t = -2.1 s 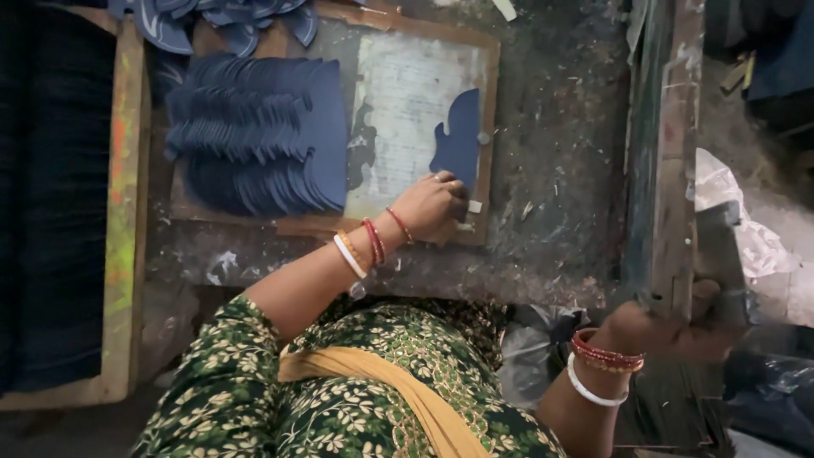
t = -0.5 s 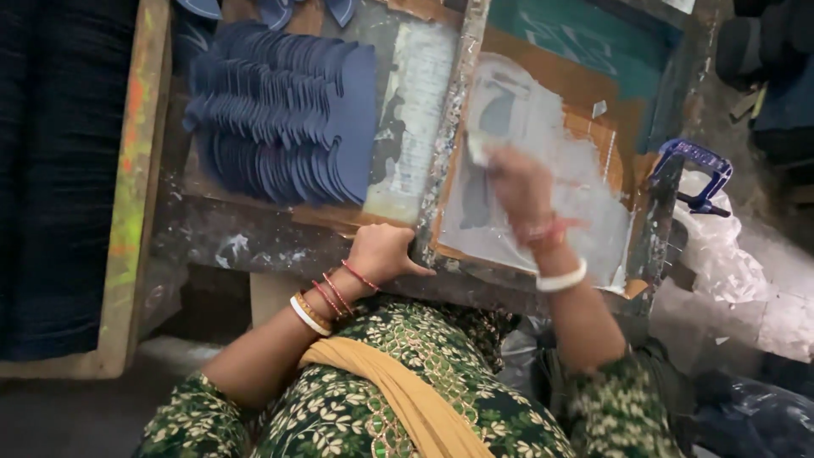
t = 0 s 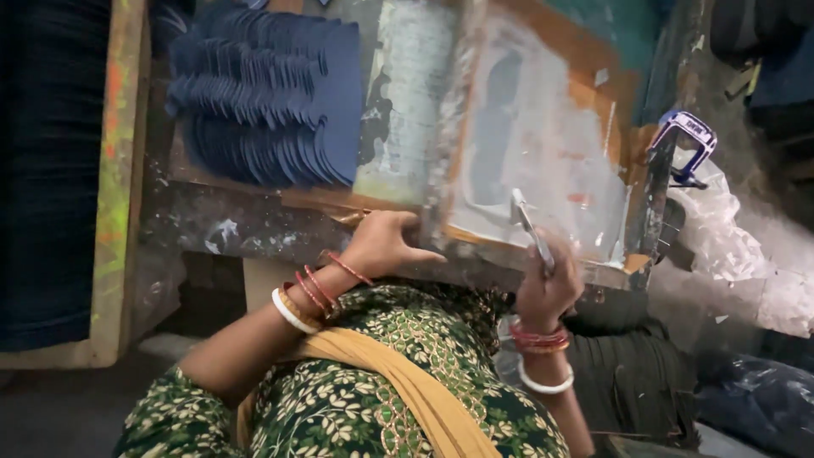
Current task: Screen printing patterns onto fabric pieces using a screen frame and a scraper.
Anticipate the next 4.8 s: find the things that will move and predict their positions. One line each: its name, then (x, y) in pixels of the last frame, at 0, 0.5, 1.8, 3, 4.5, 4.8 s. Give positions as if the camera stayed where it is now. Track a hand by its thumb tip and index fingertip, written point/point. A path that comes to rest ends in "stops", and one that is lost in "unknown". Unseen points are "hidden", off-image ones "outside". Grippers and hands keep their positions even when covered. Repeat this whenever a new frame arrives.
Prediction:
wooden screen printing frame: (553, 127) (705, 125) (723, 153) (554, 118) (688, 132) (700, 133)
ink scraper: (532, 229) (759, 279) (775, 293) (463, 196) (723, 278) (741, 275)
blue fabric piece: hidden hidden hidden hidden (435, 151) (485, 73)
left hand: (438, 266)/(408, 246) (466, 128)/(459, 118) (461, 211)/(480, 194) (426, 267)/(395, 249) (432, 237)/(444, 211) (488, 148)/(496, 134)
right hand: (531, 244)/(535, 234) (721, 319)/(744, 313) (760, 317)/(760, 313) (476, 214)/(463, 194) (706, 294)/(712, 289) (730, 301)/(726, 299)

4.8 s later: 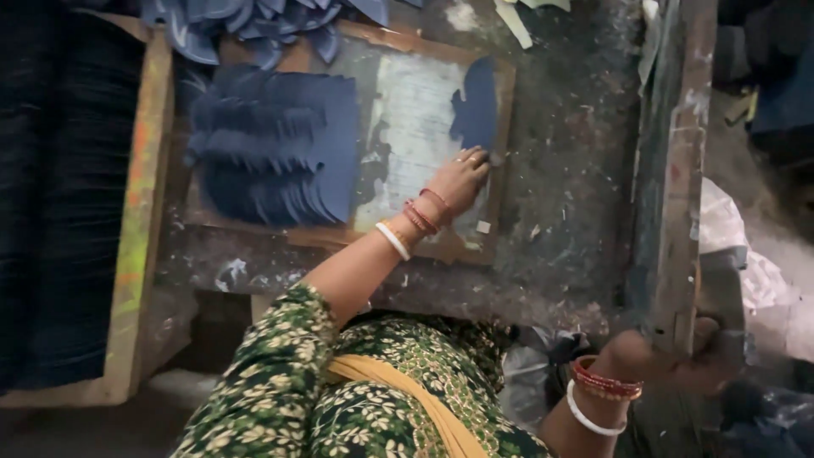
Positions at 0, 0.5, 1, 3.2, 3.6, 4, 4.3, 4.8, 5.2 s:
wooden screen printing frame: (672, 165) (670, 166) (537, 148) (683, 146) (682, 162) (669, 170) (676, 173) (668, 173) (549, 152)
ink scraper: (721, 299) (712, 290) (484, 201) (737, 308) (735, 295) (710, 293) (723, 301) (710, 286) (534, 239)
blue fabric piece: (476, 112) (473, 166) hidden hidden hidden hidden hidden hidden hidden
blue fabric piece: hidden hidden hidden (407, 176) (434, 97) (359, 112) stops
blue fabric piece: hidden hidden hidden hidden hidden (435, 153) (482, 116) (470, 164) hidden
left hand: (480, 180)/(488, 167) (464, 245)/(473, 236) (424, 282)/(398, 271) (409, 253)/(418, 232) (445, 163)/(444, 159) (444, 219)/(445, 208) (475, 184)/(482, 177) (460, 239)/(472, 231) (436, 262)/(426, 250)
right hand: (711, 324)/(709, 322) (703, 319)/(703, 314) (488, 213)/(483, 195) (693, 372)/(731, 381) (721, 325)/(733, 326) (704, 328)/(734, 329) (718, 326)/(725, 322) (704, 312)/(711, 304) (557, 264)/(562, 253)

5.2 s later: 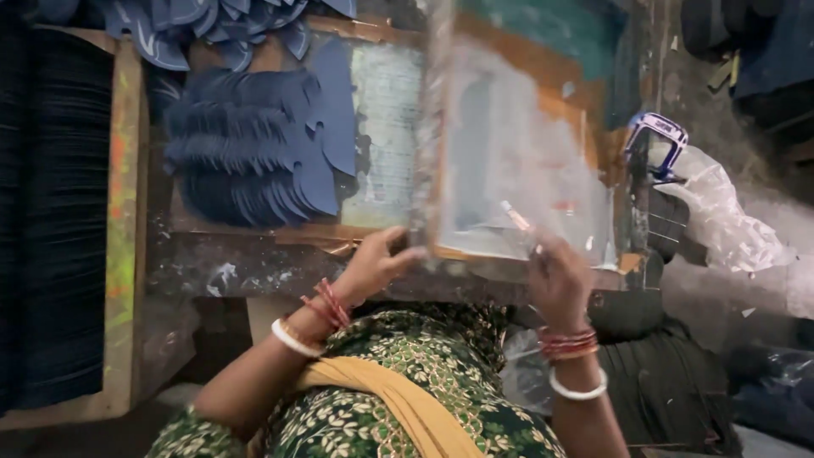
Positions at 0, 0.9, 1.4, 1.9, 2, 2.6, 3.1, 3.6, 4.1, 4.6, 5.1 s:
wooden screen printing frame: (528, 134) (518, 138) (525, 136) (651, 125) (656, 127) (665, 138) (667, 150) (528, 122) (523, 140) (522, 142) (642, 126)
ink scraper: (521, 224) (454, 136) (509, 238) (727, 265) (742, 264) (754, 274) (743, 276) (467, 235) (450, 121) (471, 250) (701, 260)
blue fabric piece: (336, 108) (336, 108) (336, 108) (336, 108) (336, 108) (428, 96) (450, 152) hidden hidden hidden (455, 164)
blue fabric piece: hidden hidden hidden (457, 165) (445, 143) hidden hidden hidden hidden hidden hidden
left hand: (425, 257)/(415, 245) (416, 290)/(385, 276) (430, 292)/(404, 284) (437, 157)/(435, 148) (416, 130)/(412, 122) (448, 173)/(454, 159) (452, 233)/(457, 226) (425, 263)/(422, 261) (415, 288)/(383, 275) (427, 295)/(404, 280) (441, 151)/(431, 141)
right hand: (547, 247)/(551, 235) (470, 156)/(458, 138) (508, 262)/(510, 249) (709, 292)/(706, 288) (717, 308)/(743, 306) (718, 312)/(750, 314) (727, 307)/(732, 300) (483, 245)/(480, 226) (467, 139)/(449, 120) (481, 274)/(472, 253) (693, 287)/(705, 280)

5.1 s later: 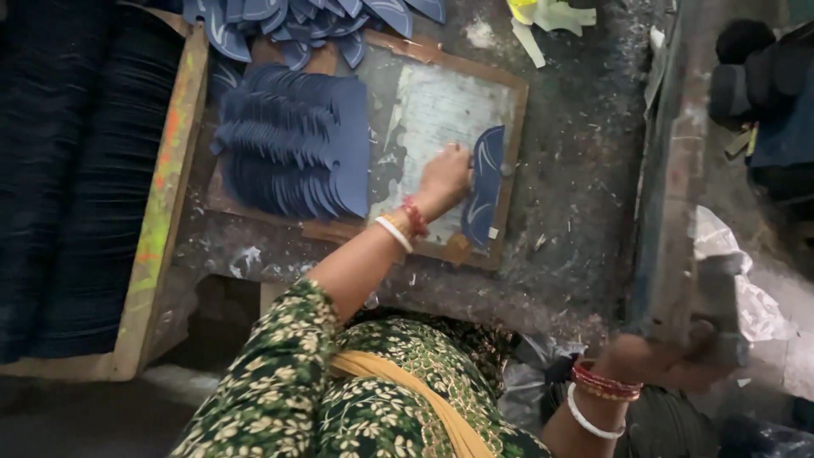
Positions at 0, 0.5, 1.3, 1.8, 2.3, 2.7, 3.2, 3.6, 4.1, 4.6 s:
wooden screen printing frame: (674, 172) (670, 181) (686, 198) (690, 194) (680, 200) (558, 168) (556, 173) (566, 173) (677, 171) (692, 183)
ink scraper: (719, 305) (727, 329) (733, 335) (742, 331) (721, 315) (476, 249) (478, 168) (489, 278) (723, 312) (755, 335)
blue fabric piece: hidden hidden hidden (486, 131) (482, 176) hidden hidden hidden (490, 206) (502, 228)
left hand: (472, 170)/(462, 160) (358, 196)/(352, 176) (399, 176)/(394, 181) (482, 201)/(494, 198) (468, 254)/(483, 242) (440, 288)/(418, 273) (432, 298)/(402, 278) (446, 310)/(422, 289) (468, 189)/(470, 173) (477, 214)/(479, 206)
right hand: (709, 330)/(720, 326) (688, 363)/(724, 357) (720, 357)/(726, 357) (720, 357)/(717, 352) (703, 339)/(715, 338) (495, 261)/(493, 244) (495, 188)/(482, 172) (500, 301)/(494, 279) (699, 346)/(717, 340) (726, 368)/(748, 362)

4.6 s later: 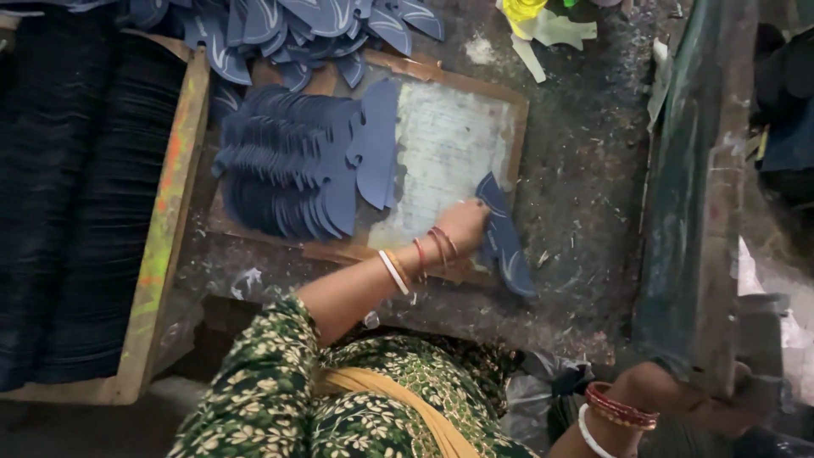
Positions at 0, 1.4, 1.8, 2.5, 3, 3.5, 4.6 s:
wooden screen printing frame: (693, 191) (707, 221) (704, 223) (583, 181) (673, 204) (673, 215) (552, 188)
ink scraper: (761, 346) (764, 340) (760, 340) (549, 294) (708, 323) (712, 322) (497, 195)
blue fabric piece: (376, 142) (495, 131) (487, 182) (472, 199) (485, 120) (486, 180) hidden
left hand: (478, 222)/(480, 214) (494, 196)/(503, 189) (468, 259)/(483, 248) (454, 309)/(472, 286) (479, 181)/(490, 177) (470, 253)/(485, 241) (433, 304)/(403, 286)
right hand: (731, 380)/(754, 373) (748, 370)/(755, 364) (731, 362)/(750, 362) (535, 298)/(548, 290) (704, 347)/(706, 336) (708, 345)/(702, 339) (509, 201)/(511, 193)

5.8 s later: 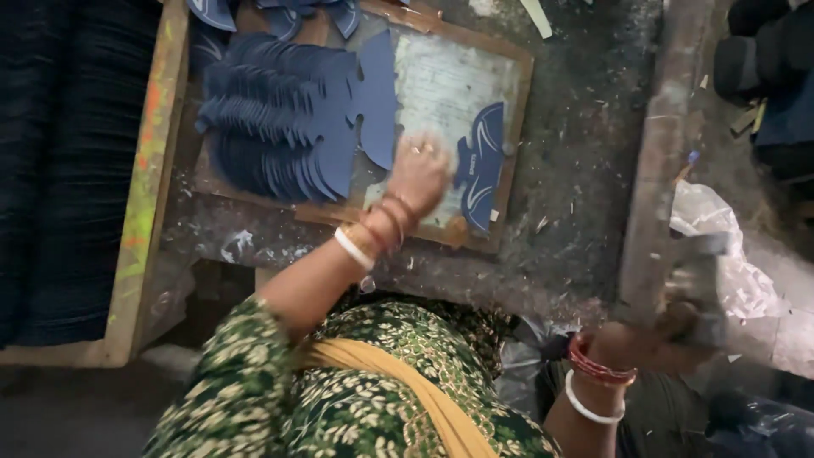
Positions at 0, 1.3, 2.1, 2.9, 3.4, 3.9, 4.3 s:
wooden screen printing frame: (664, 159) (721, 153) (730, 178) (611, 152) (561, 149) (569, 145) (658, 149)
ink scraper: (697, 282) (785, 305) (794, 311) (597, 267) (498, 98) (476, 258) (685, 279)
blue fabric piece: (375, 99) (375, 99) (488, 137) (487, 164) stops
right hand: (669, 305)/(675, 294) (736, 348)/(779, 351) (742, 358)/(783, 334) (592, 269)/(604, 258) (503, 120)/(500, 104) (495, 284)/(479, 257) (660, 291)/(663, 288)

